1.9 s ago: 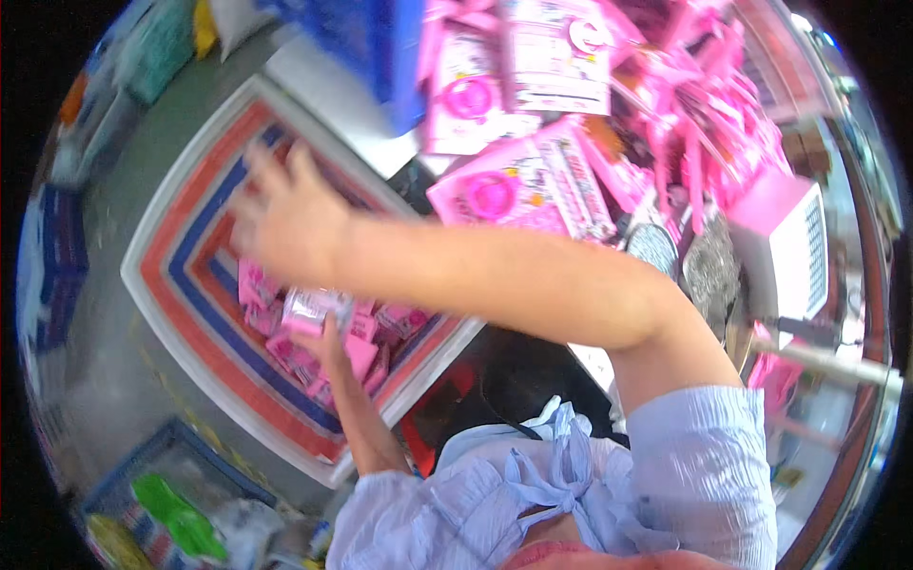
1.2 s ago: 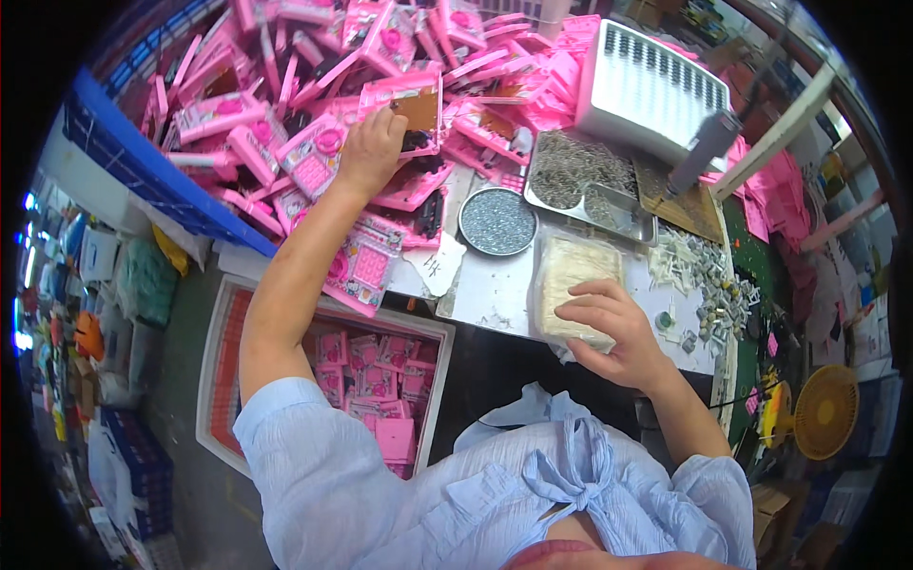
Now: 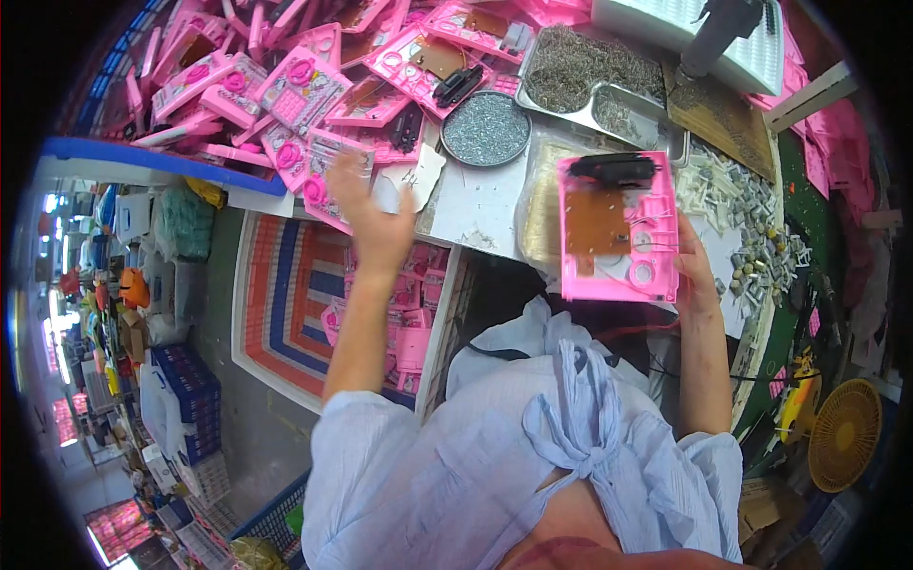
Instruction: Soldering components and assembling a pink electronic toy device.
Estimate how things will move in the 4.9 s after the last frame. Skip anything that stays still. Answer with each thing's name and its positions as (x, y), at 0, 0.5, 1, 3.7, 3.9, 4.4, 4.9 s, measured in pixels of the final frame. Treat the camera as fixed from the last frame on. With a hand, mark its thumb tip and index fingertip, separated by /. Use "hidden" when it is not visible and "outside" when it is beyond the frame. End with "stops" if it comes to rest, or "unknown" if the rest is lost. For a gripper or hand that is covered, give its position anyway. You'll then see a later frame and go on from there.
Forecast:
pink toy casing with circuit board: (618, 228) (583, 204) (579, 203) (588, 200) (590, 192) (590, 194) (612, 197)
pink toy casing with circuit board: (335, 178) (303, 166) (251, 148) hidden hidden hidden hidden
small round black speaker: hidden hidden hidden hidden (613, 225) (610, 233) (628, 235)
left hand: (414, 189)/(352, 153) (322, 189)/(294, 167) (212, 168)/(220, 148) (537, 276)/(541, 261) (540, 273)/(543, 258) (536, 272)/(542, 258) (562, 232)/(568, 222)
right hand: (672, 258)/(651, 202) (620, 242)/(631, 210) (612, 238)/(611, 204) unknown

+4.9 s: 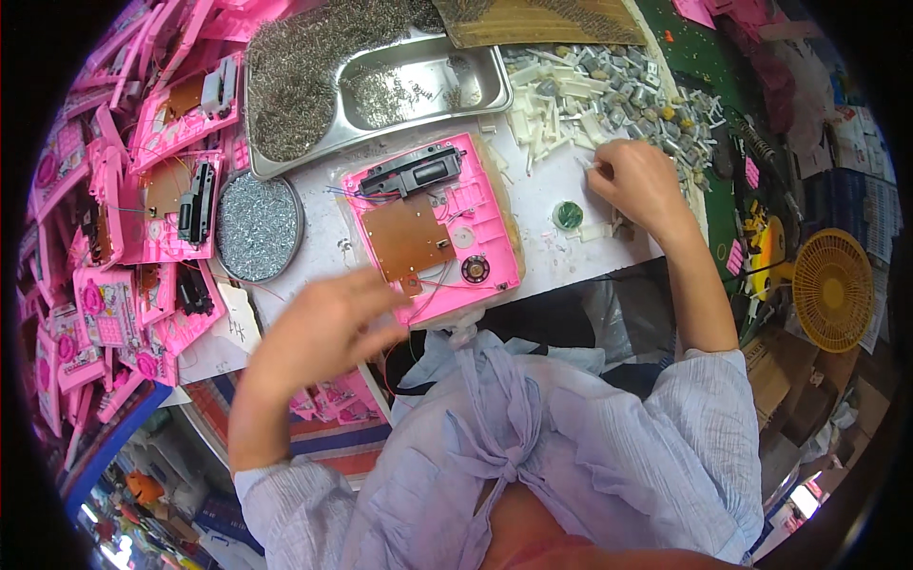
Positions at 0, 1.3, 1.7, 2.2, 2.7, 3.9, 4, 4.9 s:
white plastic latch: hidden (570, 181) (568, 184) (557, 211) (540, 185) (504, 90) (501, 82) (509, 87)
left hand: (397, 306)/(395, 289) (386, 95)/(372, 85) (394, 72)/(388, 67) (363, 81)/(358, 78) (360, 90)/(355, 71) (429, 82)/(390, 138) (402, 42)/(390, 103) (405, 176)/(409, 184)
right hand: (593, 170)/(601, 166) (554, 196)/(539, 160) (555, 202)/(534, 152) (543, 228)/(514, 177) (539, 203)/(518, 160) (433, 116)/(419, 96) (438, 91)/(430, 65) (459, 95)/(454, 74)

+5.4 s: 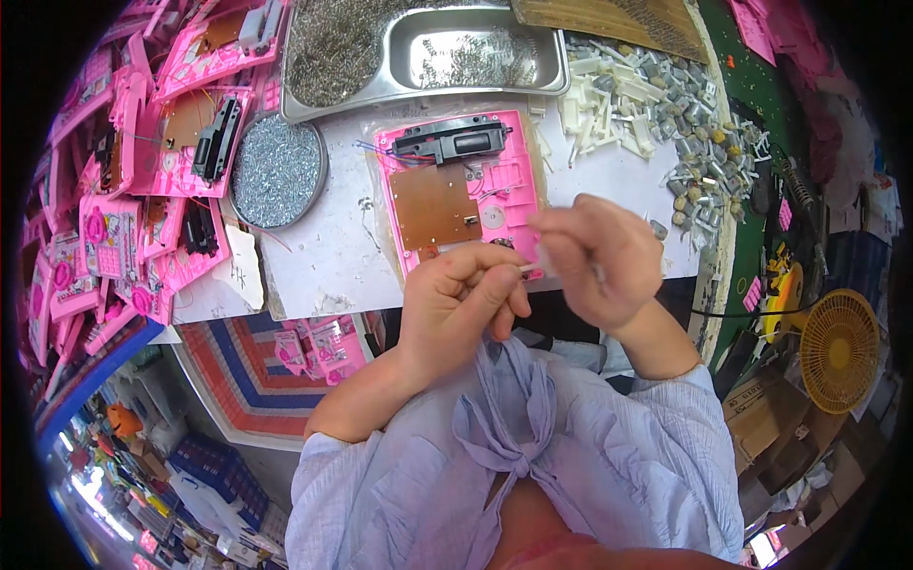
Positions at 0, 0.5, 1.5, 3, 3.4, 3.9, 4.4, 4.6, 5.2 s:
white plastic latch: (545, 262) (588, 254) (516, 214) stops
small grey metal component: hidden hidden hidden hidden hidden (631, 171) (649, 192) (642, 200) (667, 209)
left hand: (505, 267)/(519, 267) (505, 227)/(505, 237) (454, 277)/(458, 263) (411, 272)/(425, 251) (530, 256)/(557, 236) (626, 200)/(604, 195) (600, 12)/(600, 5) outside outside
right hand: (527, 237)/(529, 217) (585, 279)/(579, 241) (548, 233)/(537, 208) (679, 187)/(677, 183) (671, 164)/(669, 162) (657, 180)/(656, 161) (669, 193)/(659, 188) (664, 202)/(654, 194) (684, 224)/(678, 220)

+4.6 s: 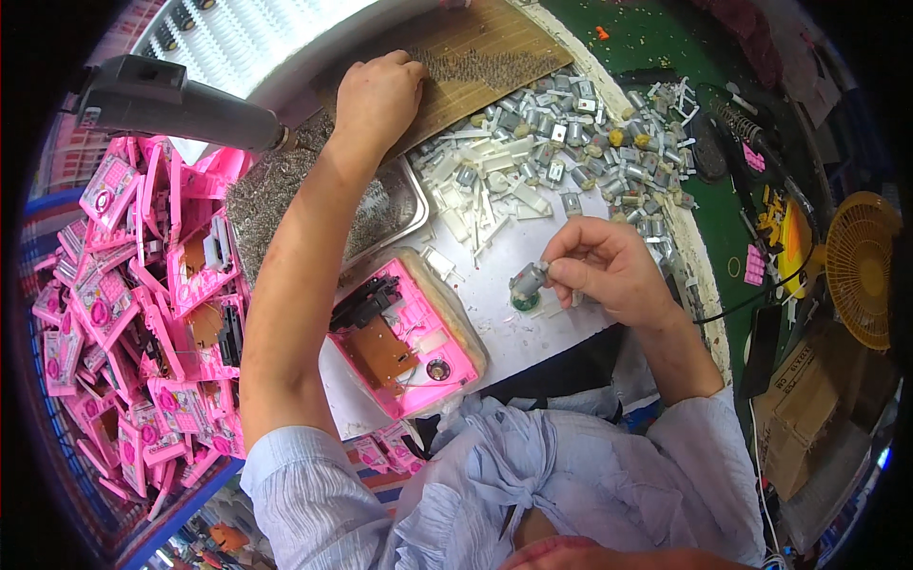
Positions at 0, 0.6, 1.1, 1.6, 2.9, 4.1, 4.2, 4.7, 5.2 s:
small grey metal component: (529, 281) (569, 270) (531, 288) (481, 358) (444, 397) (422, 310) stops
left hand: (418, 84)/(421, 78) (424, 71)/(416, 68) (410, 368)/(413, 357) (457, 394)/(447, 374) (441, 396)/(429, 396) (430, 373)/(421, 363) (420, 374)/(411, 360) (389, 362)/(377, 357) (376, 370)/(354, 360)
right hand: (551, 271)/(543, 265) (592, 274)/(588, 270) (552, 293)/(528, 271) (500, 375)/(476, 328) (469, 398)/(448, 399) (444, 308)/(423, 292) (443, 305)/(424, 289) (431, 301)/(408, 289) (389, 326)/(369, 326)

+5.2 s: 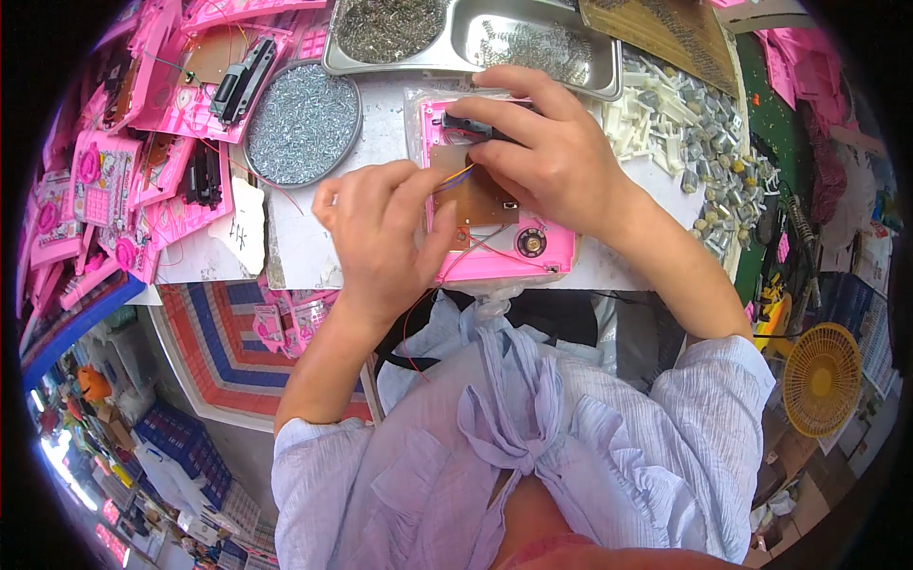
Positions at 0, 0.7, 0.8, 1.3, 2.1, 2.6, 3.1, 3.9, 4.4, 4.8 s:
black soldering iron: hidden hidden hidden hidden (812, 274) (807, 269) (692, 231) (673, 228) stops
left hand: (442, 207)/(441, 177) (460, 174)/(466, 137) (456, 171)/(462, 131) (530, 164)/(538, 151) (526, 175)/(530, 163) (533, 168)/(536, 161) stops
right hand: (495, 166)/(483, 150) (543, 164)/(546, 154) (540, 167)/(542, 155) (556, 164)/(562, 152) (771, 263)/(775, 253) (816, 293)/(813, 282) (664, 258)/(681, 228) (629, 249)/(641, 225) stops

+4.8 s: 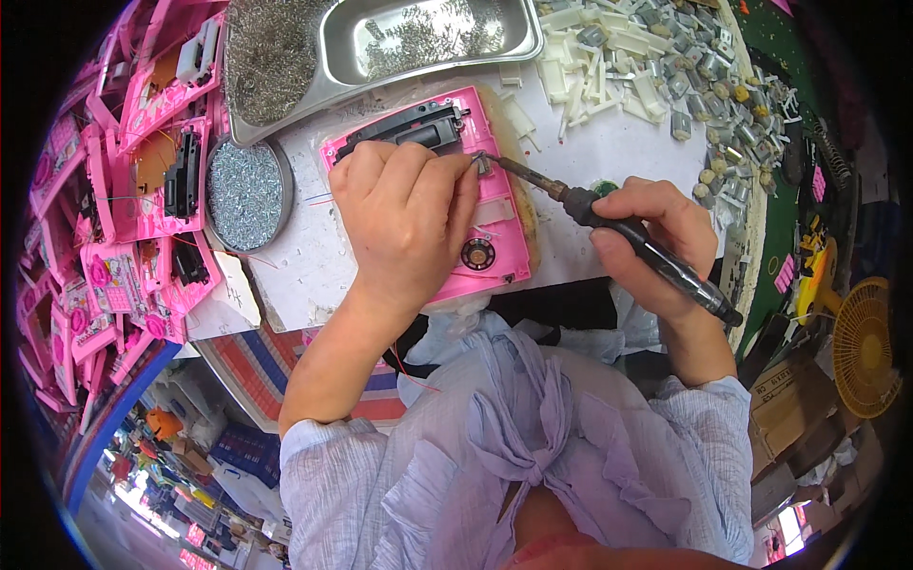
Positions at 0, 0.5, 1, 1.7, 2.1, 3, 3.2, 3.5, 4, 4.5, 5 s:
black soldering iron: (611, 221) (612, 222) (640, 223) (620, 236) (612, 234) (638, 244) (640, 245) (645, 228) (526, 152) (425, 126) (506, 153)
left hand: (467, 172)/(462, 167) (465, 171)/(464, 161) (449, 183)/(459, 160) (471, 183)/(467, 181) (472, 182)/(467, 182) (470, 186)/(468, 181) (471, 191)/(465, 176) (364, 208)/(337, 172) (411, 165)/(403, 156) (420, 173)/(413, 166) (424, 176)/(415, 177)
right hand: (590, 238)/(601, 205) (591, 238)/(600, 203) (614, 229)/(625, 192) (598, 249)/(611, 216) (589, 250)/(603, 218) (609, 253)/(624, 222) (608, 254)/(623, 222) (632, 238)/(643, 207) (521, 196)/(525, 119) (433, 155)/(411, 75) (510, 174)/(528, 115)

